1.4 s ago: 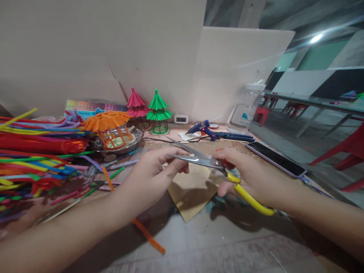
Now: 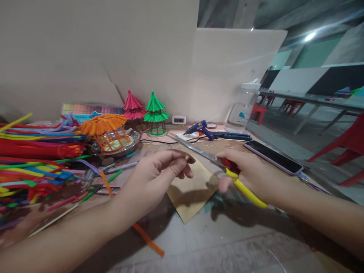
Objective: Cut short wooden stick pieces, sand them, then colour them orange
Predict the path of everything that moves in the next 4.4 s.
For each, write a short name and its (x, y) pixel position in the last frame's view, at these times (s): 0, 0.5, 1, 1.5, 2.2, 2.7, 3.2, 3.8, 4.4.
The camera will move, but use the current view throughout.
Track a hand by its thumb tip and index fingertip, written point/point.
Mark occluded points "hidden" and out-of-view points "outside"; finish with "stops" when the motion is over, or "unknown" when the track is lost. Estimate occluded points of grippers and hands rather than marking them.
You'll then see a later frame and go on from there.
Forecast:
scissors with yellow and orange handles: (224, 169) (226, 160) (221, 167) (223, 168) (227, 158) (226, 156) (221, 167) (220, 166) (222, 151)
short wooden stick piece: (187, 158) (182, 152) (186, 155) (188, 159) (183, 154) (184, 152) (187, 156) (186, 158) (188, 177)
left hand: (185, 161)/(192, 168) (190, 155)/(187, 161) (189, 157)/(188, 160) (186, 163)/(188, 164) (188, 154)/(190, 155) (189, 155)/(189, 152) (185, 161)/(189, 161) (187, 161)/(189, 164) (191, 168)/(188, 172)
right hand: (207, 180)/(219, 171) (210, 173)/(209, 156) (208, 184)/(206, 165) (209, 189)/(213, 168) (212, 170)/(213, 158) (213, 168)/(211, 155) (210, 181)/(209, 164) (208, 178)/(217, 167) (224, 153)/(219, 144)

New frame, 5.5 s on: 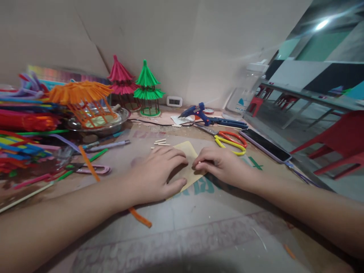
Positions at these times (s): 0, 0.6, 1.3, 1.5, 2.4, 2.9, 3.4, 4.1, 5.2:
left hand: (185, 181)/(189, 168) (182, 180)/(188, 165) (182, 181)/(186, 168) (181, 181)/(186, 168) (182, 174)/(189, 166) (185, 185)/(190, 168) (184, 185)/(189, 167) (183, 183)/(188, 166) (182, 182)/(188, 165)
right hand: (196, 163)/(195, 169) (197, 164)/(199, 172) (194, 167)/(196, 175) (195, 169)/(196, 176) (198, 161)/(200, 168) (194, 184)/(196, 190) (194, 183)/(196, 189) (197, 176)/(200, 182) (197, 170)/(200, 176)

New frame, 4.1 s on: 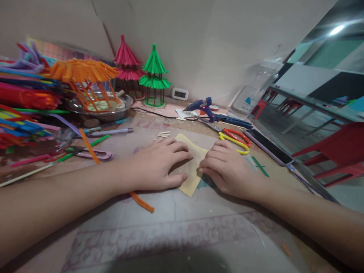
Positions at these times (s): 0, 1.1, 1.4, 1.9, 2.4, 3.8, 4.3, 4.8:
short wooden stick piece: hidden hidden (203, 150) (196, 158) (198, 157) hidden hidden (213, 139)
left hand: (185, 177)/(191, 160) (184, 175)/(191, 159) (189, 169)/(189, 157) (195, 158)/(189, 160) (197, 157)/(194, 149) (184, 156)/(186, 156) (183, 156)/(186, 155) (182, 174)/(196, 162)
right hand: (201, 170)/(202, 177) (201, 164)/(202, 170) (206, 151)/(206, 151) (194, 161)/(193, 167) (196, 163)/(192, 172) unknown

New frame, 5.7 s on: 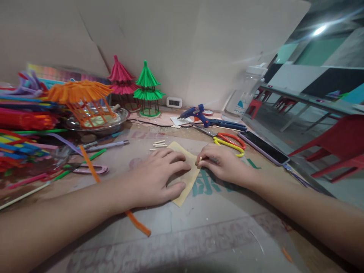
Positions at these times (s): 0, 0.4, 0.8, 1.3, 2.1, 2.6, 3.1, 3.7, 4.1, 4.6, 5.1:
yellow sandpaper square: (180, 172) (180, 171) (180, 166) (175, 164) stops
short wooden stick piece: (198, 160) (197, 156) (197, 152) hidden hidden hidden hidden hidden hidden hidden hidden
left hand: (184, 184)/(190, 171) (184, 184)/(190, 171) (175, 183)/(187, 174) (175, 180)/(191, 177) stops
right hand: (199, 158)/(199, 163) (199, 158)/(199, 163) (201, 153)/(199, 154) (206, 163)/(199, 173) (198, 168)/(199, 171) (195, 166)/(197, 172) (197, 167)/(199, 173) (195, 166)/(197, 172) stops

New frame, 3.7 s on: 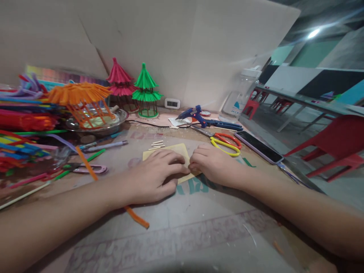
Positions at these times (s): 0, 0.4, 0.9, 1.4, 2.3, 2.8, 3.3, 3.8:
yellow sandpaper square: (173, 165) (174, 166) (173, 165) (174, 166) (172, 165) (179, 157) (179, 157) (176, 162)
short wooden stick piece: hidden hidden hidden hidden hidden (189, 160) (187, 165) (191, 138)
left hand: (175, 180)/(191, 177) (176, 181)/(191, 178) (175, 180)/(191, 177) (176, 180)/(191, 177) (176, 181)/(189, 178) (185, 166)/(182, 166) (187, 168)/(181, 167) (183, 176)/(183, 177)
right hand: (193, 166)/(196, 172) (194, 166)/(195, 173) (194, 165)/(195, 171) (192, 166)/(194, 172) (191, 164)/(194, 170) (189, 160)/(188, 163) (185, 172)/(185, 175) (194, 140)/(193, 141)

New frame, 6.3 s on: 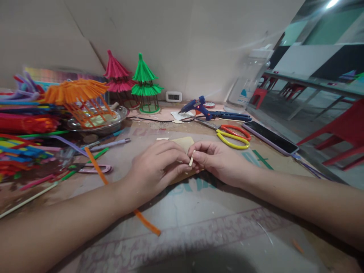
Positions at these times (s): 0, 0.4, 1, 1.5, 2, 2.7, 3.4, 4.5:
yellow sandpaper square: (183, 152) (183, 152) (183, 152) (183, 152) (186, 158) (184, 158) (194, 177) (196, 176)
short wooden stick piece: (191, 161) (189, 159) (190, 154) (193, 156) (197, 150) (195, 151) (193, 151) (198, 150)
left hand: (191, 165)/(189, 166) (191, 162)/(187, 165) (187, 161)/(182, 165) (187, 163)/(191, 166) (184, 166)/(188, 157) (185, 167)/(187, 161) (188, 181)/(196, 171) (187, 182)/(195, 172)
right hand: (190, 154)/(190, 157) (190, 156)/(191, 161) (192, 156)/(191, 154) (189, 161)/(185, 162) (195, 152)/(195, 157) (195, 154)/(196, 161) (195, 149)/(194, 153) (197, 149)/(195, 154)

